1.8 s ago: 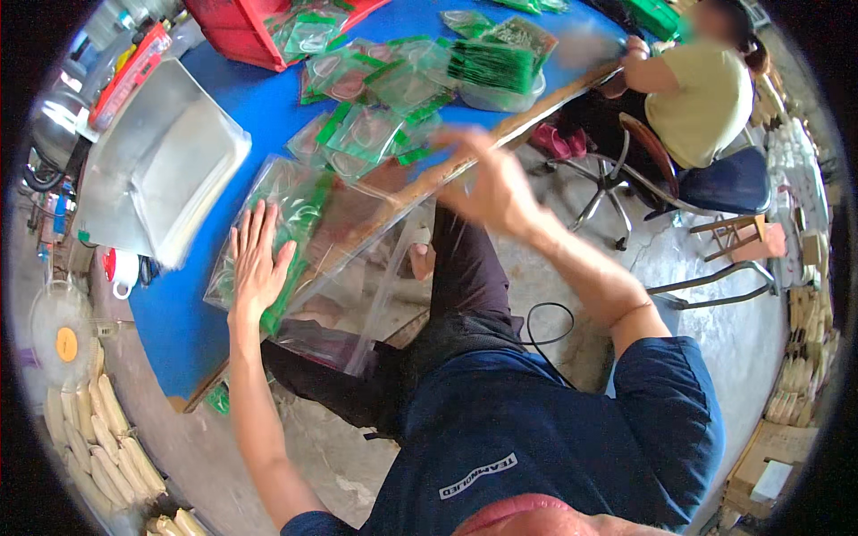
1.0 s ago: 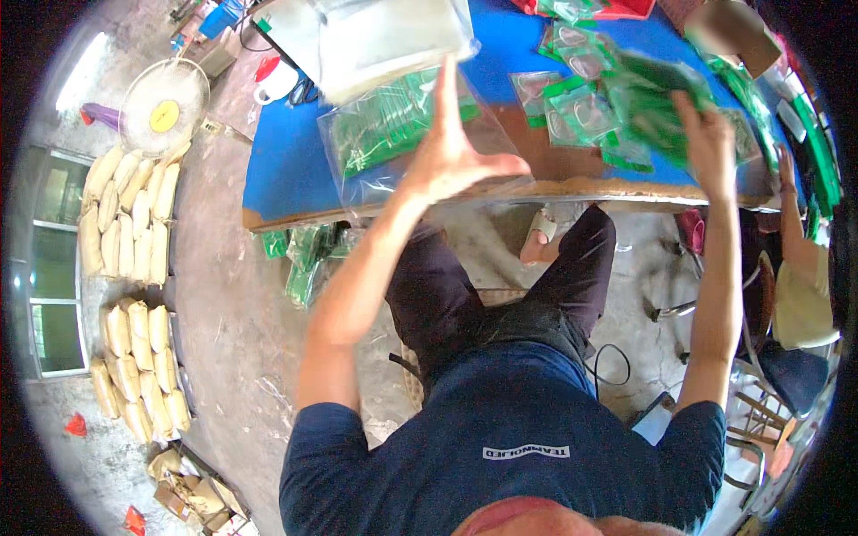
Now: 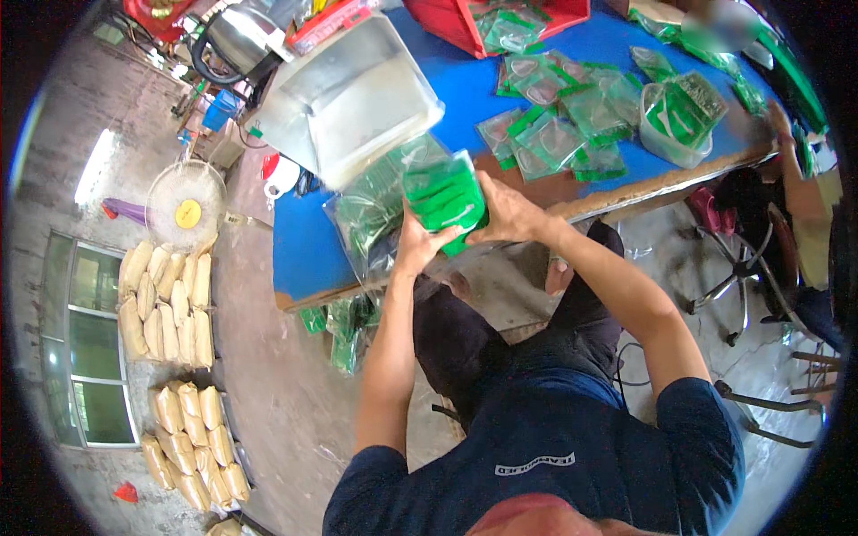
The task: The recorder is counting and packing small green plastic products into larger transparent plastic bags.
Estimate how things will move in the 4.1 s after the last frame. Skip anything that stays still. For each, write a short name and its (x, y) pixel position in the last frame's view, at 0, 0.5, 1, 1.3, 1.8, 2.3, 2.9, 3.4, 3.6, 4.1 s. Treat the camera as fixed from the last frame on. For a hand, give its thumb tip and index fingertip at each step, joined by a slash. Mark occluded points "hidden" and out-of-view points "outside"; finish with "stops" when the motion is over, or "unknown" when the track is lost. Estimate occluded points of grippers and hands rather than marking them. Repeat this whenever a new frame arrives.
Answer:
large clear plastic bag of green packets: (375, 208) (375, 208) (375, 208) (389, 202) (387, 213) (407, 207) (410, 209) (433, 193) (424, 196) (406, 208)
stack of small green packets: (444, 198) (427, 201) (453, 218) (518, 177) (488, 203) (521, 192) (534, 172) (504, 250) (503, 188) (435, 208)
left hand: (462, 227)/(431, 182) (402, 221)/(402, 193) (366, 261)/(377, 230) (410, 279)/(396, 252) (443, 251)/(437, 254) (469, 251)/(451, 215) (468, 246)/(457, 231) (428, 207)/(422, 209) (439, 203)/(431, 204) (413, 180)/(386, 165)
right hand: (470, 238)/(468, 177) (434, 240)/(477, 158) (469, 239)/(495, 169) (567, 177)/(540, 176) (517, 204)/(512, 187) (536, 182)/(533, 171) (563, 166)/(552, 166) (509, 229)/(496, 231) (505, 180)/(505, 177) (437, 172)/(432, 173)

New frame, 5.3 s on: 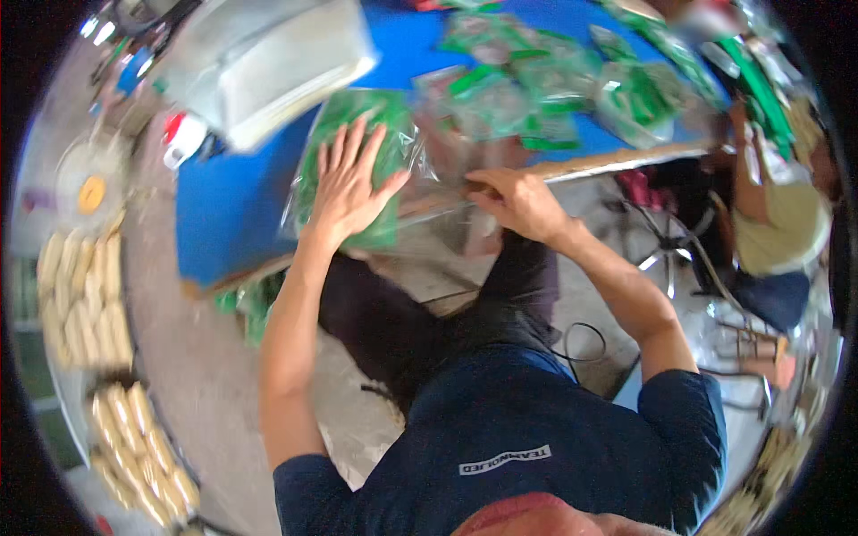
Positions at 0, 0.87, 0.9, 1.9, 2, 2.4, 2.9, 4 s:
large clear plastic bag of green packets: (369, 167) (314, 171) (314, 171) (314, 171) (314, 171) (314, 171) (333, 185) (346, 164)
stack of small green packets: (643, 96) (541, 57) (509, 68) (417, 148) (410, 163) (496, 257) (464, 238) (379, 216)
left hand: (398, 174)/(374, 122) (407, 194)/(328, 97) (444, 192)/(343, 82) (428, 189)/(417, 153) (433, 204)/(421, 168) (457, 260)/(482, 241) (402, 231)/(397, 153) (348, 169)/(341, 161)
right hand: (470, 205)/(470, 177) (561, 54)/(567, 44) (530, 62)/(536, 51) (438, 195)/(442, 117) (441, 211)/(440, 131) (481, 209)/(457, 223) (480, 210)/(460, 211) (376, 180)/(360, 189)

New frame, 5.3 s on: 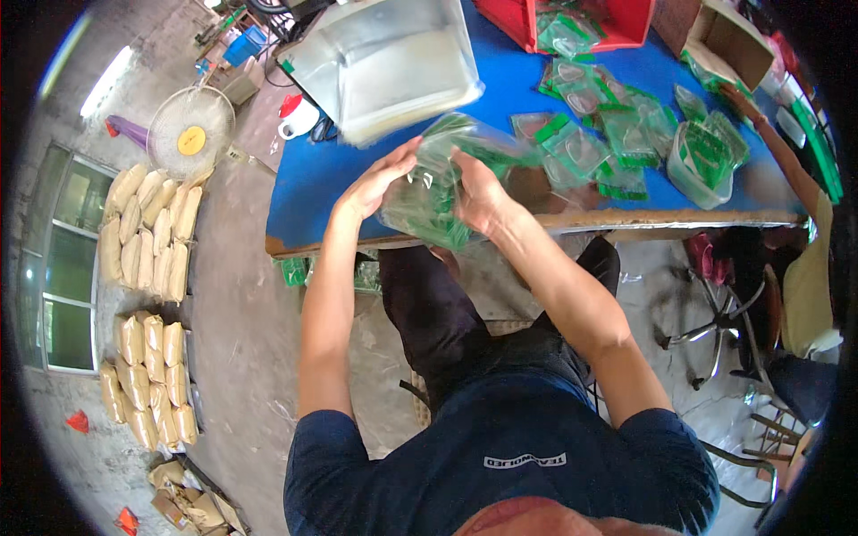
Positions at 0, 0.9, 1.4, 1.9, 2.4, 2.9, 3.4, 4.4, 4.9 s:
large clear plastic bag of green packets: (436, 181) (458, 195) (464, 198) (460, 189) (466, 200) (465, 174) (455, 188) (374, 176) (374, 176)
stack of small green packets: (705, 154) (705, 154) (705, 154) (705, 154) (705, 154) (705, 154) (701, 152) (475, 155) (478, 165)
left hand: (413, 156)/(420, 142) (407, 137)/(424, 134) (406, 137)/(432, 141) (425, 172)/(419, 147) (434, 202)/(427, 142) (479, 203)/(467, 139) (468, 201)/(455, 151) (484, 200)/(459, 143) (485, 207)/(463, 155)
right hand: (462, 149)/(440, 151) (519, 149)/(514, 164) (497, 146)/(508, 166) (491, 177)/(496, 191) (465, 223)/(457, 223) (507, 299)/(497, 287) (716, 148)/(727, 159) (486, 209)/(507, 147) (493, 215)/(510, 153)

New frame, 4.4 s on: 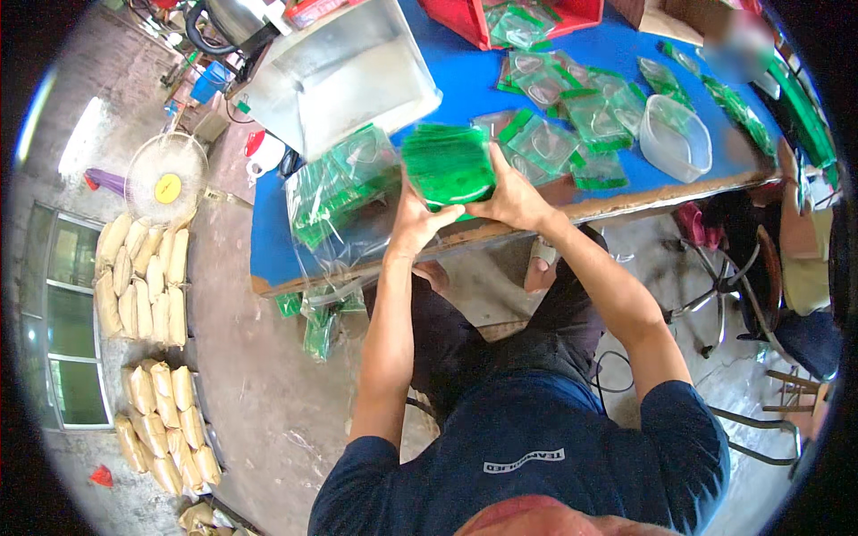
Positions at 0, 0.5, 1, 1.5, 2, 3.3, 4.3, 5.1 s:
large clear plastic bag of green packets: (346, 204) (346, 204) (346, 204) (346, 204) (348, 195) (387, 205) (420, 198) (432, 208)
stack of small green packets: (448, 165) (452, 175) (478, 203) (495, 262) (427, 275) (402, 186) (423, 178) hidden
left hand: (462, 210)/(430, 155) (465, 217)/(436, 167) (369, 223)/(416, 176) (461, 255)/(460, 201) (330, 225)/(328, 215) (331, 169)/(317, 157) (353, 165)/(380, 161) (404, 239)/(381, 175)
right hand: (466, 219)/(480, 152) (474, 223)/(484, 157) (493, 224)/(522, 171) (510, 270)/(525, 214) (443, 265)/(429, 254) (413, 176)/(410, 167) (436, 173)/(456, 146) (455, 259)/(463, 193)

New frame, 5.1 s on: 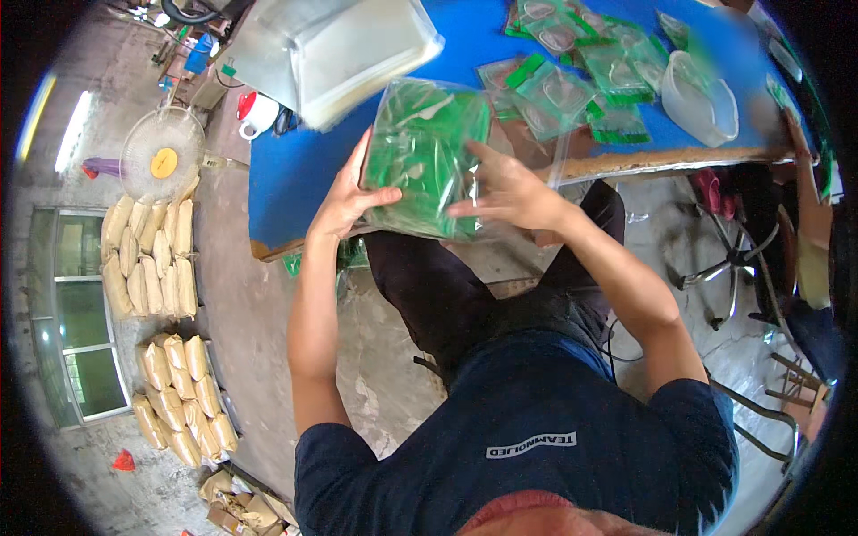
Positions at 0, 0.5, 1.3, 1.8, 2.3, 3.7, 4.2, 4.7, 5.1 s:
large clear plastic bag of green packets: (432, 161) (446, 159) (449, 156) (456, 151) (457, 149) (453, 135) (443, 140) (451, 146) (463, 138)
left hand: (402, 196)/(376, 129) (409, 136)/(390, 104) (425, 160)/(390, 99) (422, 191)/(402, 106) (422, 186)/(401, 103) (346, 194)/(335, 174) (439, 255)/(429, 254) (398, 268)/(403, 258) (462, 131)/(444, 84)
right hand: (457, 216)/(465, 144) (457, 121)/(468, 141) (477, 105)/(484, 124) (504, 91)/(503, 102) (496, 148)/(491, 154) (468, 203)/(454, 183) (435, 214)/(414, 196) (431, 263)/(434, 251) (546, 266)/(546, 257)

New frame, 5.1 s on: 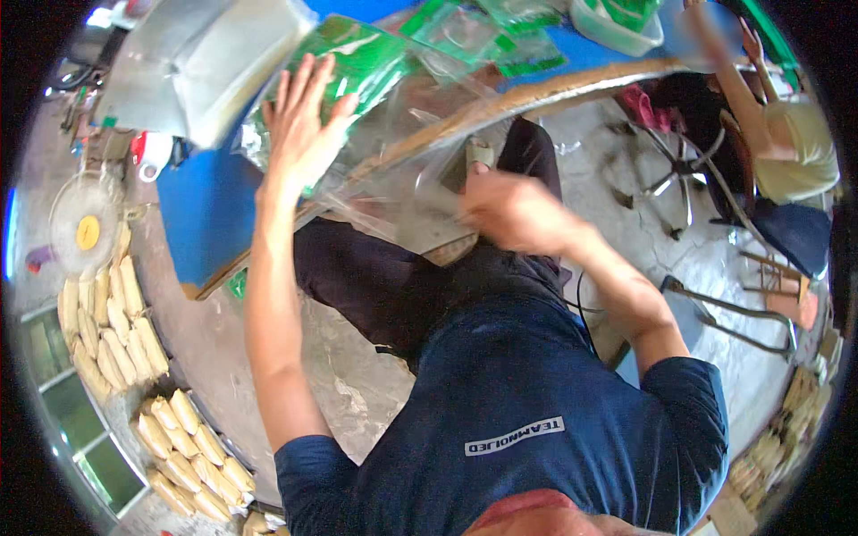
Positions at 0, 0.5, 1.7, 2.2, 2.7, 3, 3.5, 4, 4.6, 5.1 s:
large clear plastic bag of green packets: (362, 107) (377, 114) (334, 105) (285, 111) (286, 99) (284, 108) (320, 154) (335, 158) (341, 194) (404, 268)
left hand: (359, 100)/(332, 56) (364, 129)/(360, 72) (228, 184)/(231, 175) (168, 161)/(178, 151) (138, 185)/(147, 169) (140, 165)/(146, 150) (225, 236)/(246, 247) (260, 215)/(266, 227) (302, 224)/(279, 234) (343, 255)/(358, 231)
right hand: (484, 222)/(482, 212) (592, 175)/(597, 164) (436, 14)/(435, 5) outside outside outside (388, 83)/(405, 115) (409, 98)/(432, 104) (331, 110)/(372, 45) (336, 244)/(338, 244)

